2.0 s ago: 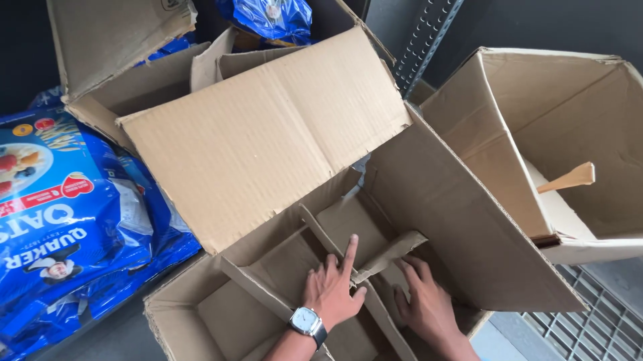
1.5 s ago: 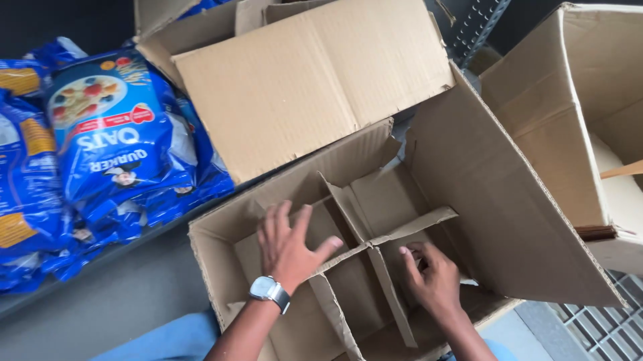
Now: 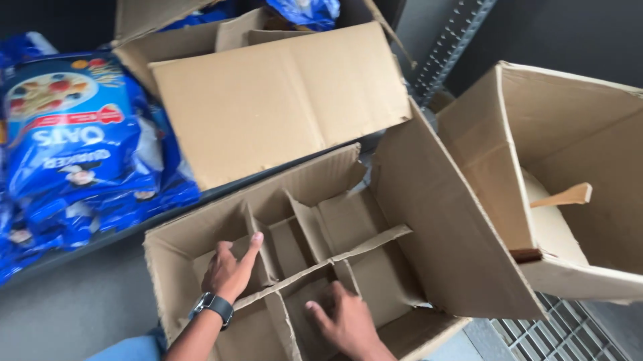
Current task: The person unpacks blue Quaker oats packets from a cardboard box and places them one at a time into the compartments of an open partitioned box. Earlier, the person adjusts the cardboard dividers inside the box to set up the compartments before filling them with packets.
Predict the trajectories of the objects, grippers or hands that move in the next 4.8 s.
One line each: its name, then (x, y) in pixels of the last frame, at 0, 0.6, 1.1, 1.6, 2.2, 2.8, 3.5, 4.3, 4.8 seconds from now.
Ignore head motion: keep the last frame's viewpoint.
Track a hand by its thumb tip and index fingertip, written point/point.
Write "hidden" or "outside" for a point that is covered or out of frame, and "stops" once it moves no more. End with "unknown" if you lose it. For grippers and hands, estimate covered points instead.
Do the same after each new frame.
cardboard divider insert: (306, 273) (292, 268) (299, 282) (288, 285) (285, 283) (303, 279) (303, 280) (312, 272) (315, 268)
left hand: (257, 240)/(225, 245) (261, 258)/(230, 250) (294, 327)/(275, 277) (284, 336)/(266, 281) (281, 350)/(284, 310) (274, 339)/(281, 305) (266, 309)/(273, 307) (263, 302)/(297, 276) (258, 303)/(300, 280)
right hand: (306, 308)/(326, 296) (307, 270)/(324, 256) (339, 246)/(346, 217) (314, 274)/(324, 248) (277, 278)/(288, 265) (334, 244)/(359, 232) (381, 276)/(393, 240) (361, 286)/(368, 261) (357, 278)/(361, 256)

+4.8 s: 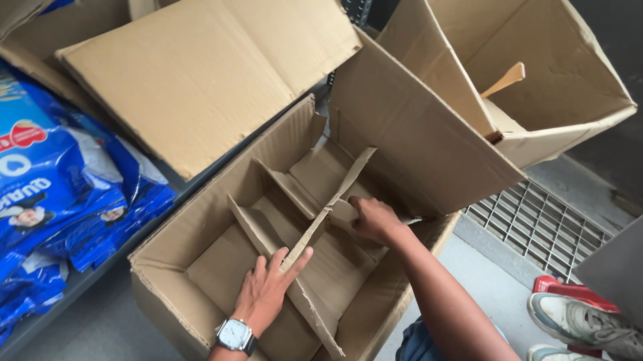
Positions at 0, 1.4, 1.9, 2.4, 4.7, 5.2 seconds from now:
cardboard divider insert: (313, 231) (309, 226) (313, 229) (319, 244) (353, 230) (356, 225)
left hand: (271, 284)/(304, 246) (268, 280)/(275, 264) (270, 289)/(268, 263) (261, 301)/(252, 283) unknown
right hand: (354, 224)/(351, 204) (378, 262)/(367, 227) (399, 229)/(393, 217) (413, 201)/(424, 191) (431, 264)/(474, 214) (414, 263)/(452, 204)

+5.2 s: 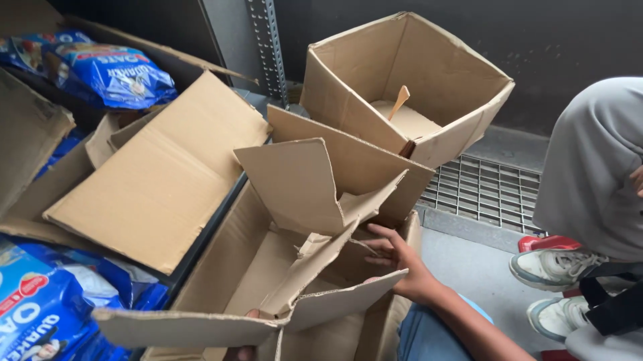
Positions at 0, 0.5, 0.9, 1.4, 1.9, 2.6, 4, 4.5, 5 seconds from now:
cardboard divider insert: (311, 263) (317, 262) (296, 271) (294, 284) (295, 280) (296, 285) stops
right hand: (371, 278)/(384, 217) (355, 265)/(357, 205) (347, 256)/(335, 248) (341, 267)/(335, 261) (316, 276)/(311, 236) (328, 263)/(301, 235) (307, 262)/(295, 243) (305, 263)/(295, 242) (314, 265)/(296, 239)

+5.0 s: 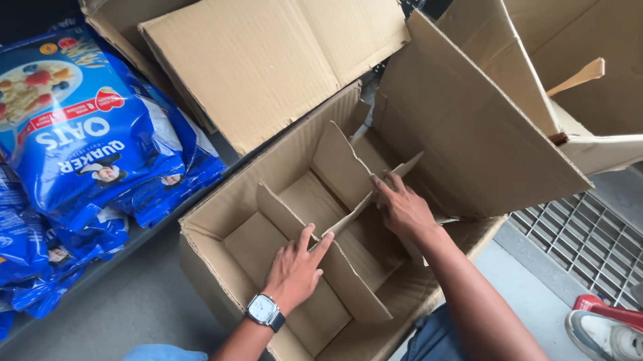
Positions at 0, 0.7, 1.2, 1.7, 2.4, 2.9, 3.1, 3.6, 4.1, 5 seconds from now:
cardboard divider insert: (347, 221) (328, 246) (279, 306) stops
blue Quaker oats packet: (65, 122) (65, 122) (65, 122) (92, 134) (263, 260) (367, 265) (363, 247) (277, 257) (258, 220) (247, 291)
left hand: (321, 276)/(330, 230) (248, 286)/(229, 255) (55, 270)/(48, 255) outside/(20, 279) (72, 263)/(134, 229) (236, 284)/(265, 242) (248, 249)/(276, 228) (186, 179)/(202, 185) (140, 186)/(180, 171) (210, 202)/(211, 244)
right hand: (382, 210)/(375, 176) (341, 226)/(337, 207) (95, 192)/(119, 206) (125, 170)/(135, 186) (199, 257)/(215, 246) unknown

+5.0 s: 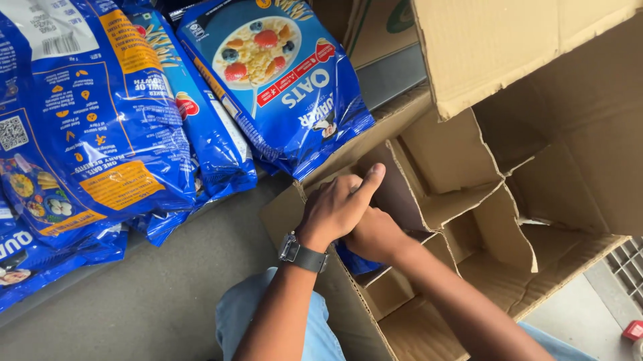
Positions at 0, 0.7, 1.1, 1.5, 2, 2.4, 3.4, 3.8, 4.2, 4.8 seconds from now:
blue Quaker oats packet: (357, 256) (362, 247) (366, 251) (361, 241) (362, 251) (363, 246) (347, 235) (353, 234) (338, 264) (316, 242)
blue Quaker oats packet: (276, 80) (280, 73) (349, 134) (560, 236) (440, 200) (394, 192) (369, 205) (374, 196) (356, 227) (333, 202)
left hand: (375, 168)/(350, 208) (355, 203)/(351, 197) (357, 203)/(352, 197) (354, 205)/(351, 200) (363, 207)/(350, 207) (351, 214)/(346, 202) (352, 194)/(338, 166) (354, 199)/(343, 170) (369, 192)/(349, 168) (357, 178)/(334, 162)
right hand: (349, 234)/(350, 226) (324, 122)/(317, 151) (377, 117)/(395, 162) outside/(613, 159) (458, 202)/(515, 217) (398, 198)/(427, 200) (369, 173)/(382, 194) (382, 150)/(381, 157) (358, 173)/(343, 186) (408, 164)/(406, 175)

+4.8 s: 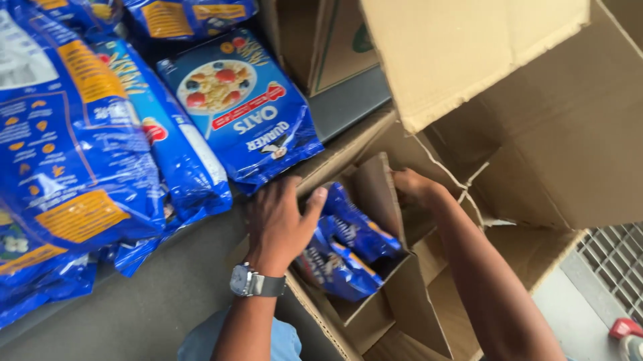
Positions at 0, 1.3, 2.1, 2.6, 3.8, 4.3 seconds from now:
cardboard divider insert: (432, 226) (422, 233) (411, 224) (418, 226) (426, 243) (442, 274)
left hand: (322, 193)/(300, 179) (380, 279)/(363, 212) (368, 280)/(378, 249) (361, 281)/(374, 257) (384, 296)/(385, 252) (318, 270)/(378, 235)
right hand: (379, 174)/(379, 185) (330, 209)/(331, 209) (406, 260)/(414, 252) (409, 305)/(396, 258) (391, 282)/(395, 263) (363, 339)/(381, 340)

